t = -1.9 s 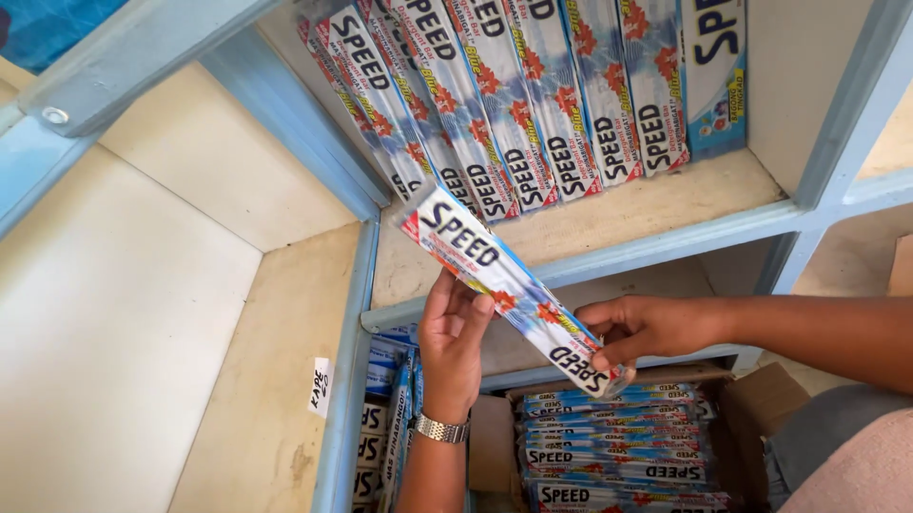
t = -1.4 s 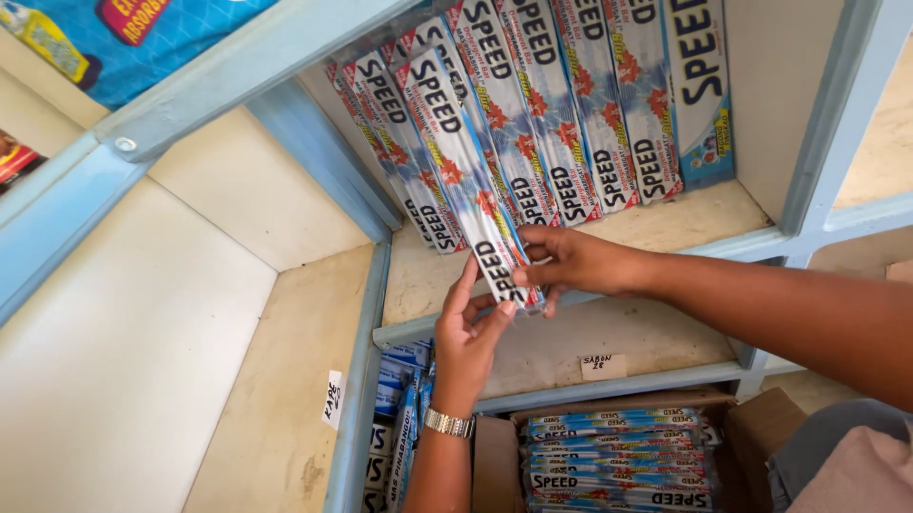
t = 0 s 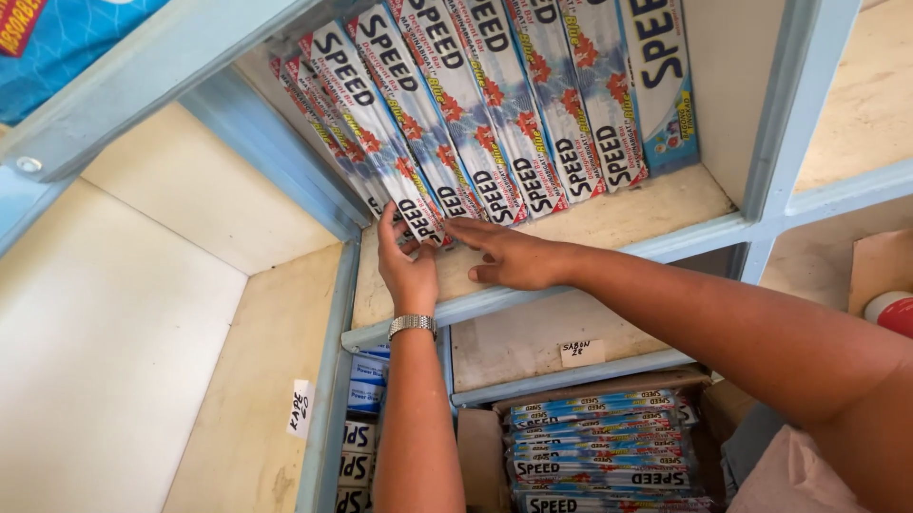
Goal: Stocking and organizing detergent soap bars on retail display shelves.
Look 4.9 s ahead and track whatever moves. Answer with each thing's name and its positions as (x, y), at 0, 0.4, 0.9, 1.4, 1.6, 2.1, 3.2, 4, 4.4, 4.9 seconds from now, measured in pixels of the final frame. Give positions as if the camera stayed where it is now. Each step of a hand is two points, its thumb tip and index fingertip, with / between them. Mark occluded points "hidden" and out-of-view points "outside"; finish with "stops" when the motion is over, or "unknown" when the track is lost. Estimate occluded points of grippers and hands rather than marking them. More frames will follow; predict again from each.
Speed detergent bar pack: (375, 137) (379, 127) (386, 140) (419, 240) stops
left hand: (429, 242)/(392, 203) (425, 236)/(397, 204) (427, 236)/(400, 203) (424, 238)/(398, 202) (427, 241)/(398, 202) (429, 240)/(397, 200) (511, 417)/(535, 391) (522, 472)/(525, 420) (516, 474)/(535, 422) (522, 479)/(523, 430)
right hand: (473, 279)/(442, 222) (473, 266)/(445, 230) (479, 258)/(467, 231) (474, 258)/(465, 233) (475, 258)/(466, 235) (473, 258)/(462, 235) (583, 406)/(557, 399) (649, 454)/(619, 418) (665, 459)/(624, 437) (670, 472)/(627, 443)

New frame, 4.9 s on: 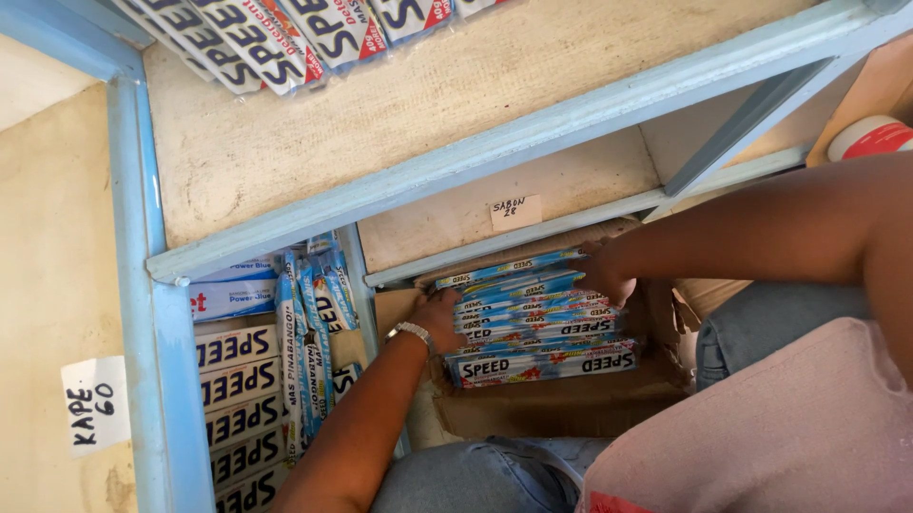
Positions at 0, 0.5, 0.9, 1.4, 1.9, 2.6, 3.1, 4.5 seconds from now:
Speed detergent bar pack: hidden (518, 292) (515, 292) (507, 282) (496, 254) (458, 247) (370, 236) outside
left hand: (465, 344)/(458, 293) (468, 344)/(456, 293) (453, 329)/(460, 302) (448, 302)/(446, 286) (416, 268)/(410, 264) (392, 293)/(383, 231) (270, 214)/(221, 133) (178, 26)/outside
right hand: (619, 313)/(572, 289) (628, 318)/(579, 309) (623, 309)/(569, 287) (592, 293)/(567, 279) (559, 254)/(542, 220) (530, 253)/(503, 226) (472, 324)/(424, 287) (338, 150)/(259, 58)

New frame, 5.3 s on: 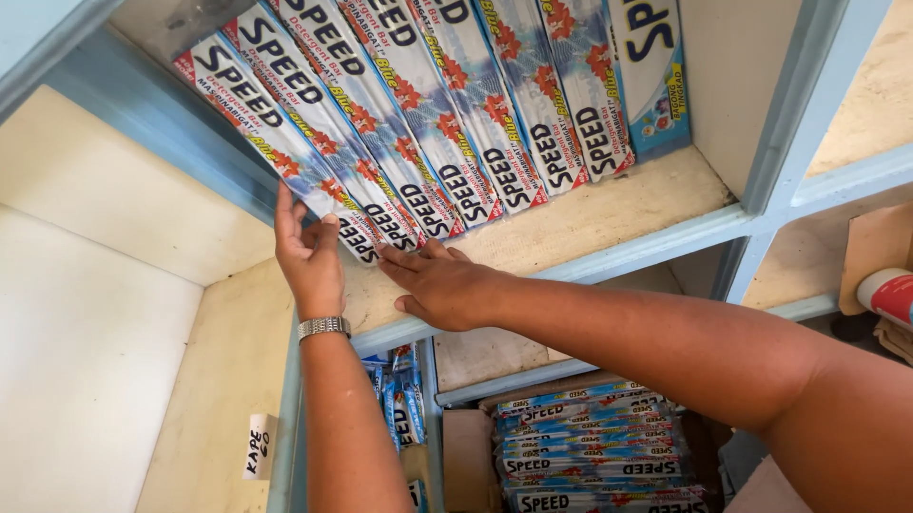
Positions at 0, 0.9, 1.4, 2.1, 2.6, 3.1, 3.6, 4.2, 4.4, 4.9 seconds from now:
Speed detergent bar pack: (282, 154) (280, 138) (350, 211) (358, 239) stops
left hand: (336, 218)/(284, 181) (380, 248)/(330, 205) (369, 247)/(327, 211) (345, 297)/(322, 263) (449, 363)/(429, 368) (487, 425)/(477, 423) (502, 445)/(516, 438) (510, 462)/(524, 433) (514, 459)/(527, 439) (522, 454)/(533, 440)
right hand: (401, 304)/(383, 261) (393, 300)/(387, 254) (399, 296)/(396, 259) (423, 329)/(386, 305) (419, 334)/(380, 310) (572, 414)/(544, 416) (628, 443)/(595, 424) (658, 465)/(616, 446) (667, 460)/(628, 440) (663, 470)/(624, 463)

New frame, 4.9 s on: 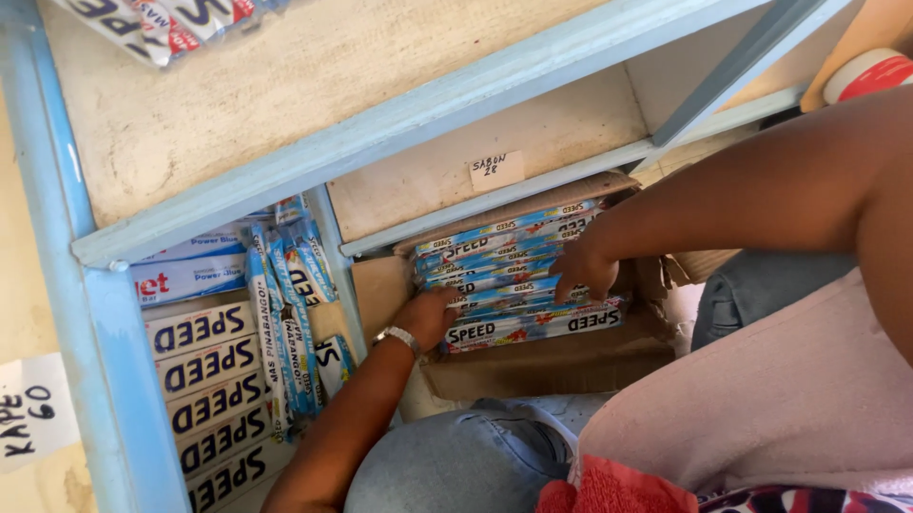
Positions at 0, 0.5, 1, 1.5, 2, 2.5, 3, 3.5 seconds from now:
Speed detergent bar pack: (521, 295) (525, 299) (463, 243) (389, 292) (290, 198) outside hidden hidden
left hand: (452, 315)/(462, 298) (477, 320)/(480, 304) (373, 230)/(389, 228) (260, 304)/(290, 293) outside unknown
right hand: (598, 307)/(556, 304) (604, 311)/(567, 312) (535, 273)/(506, 261) (481, 295)/(468, 274) (531, 292)/(479, 262) outside outside unknown

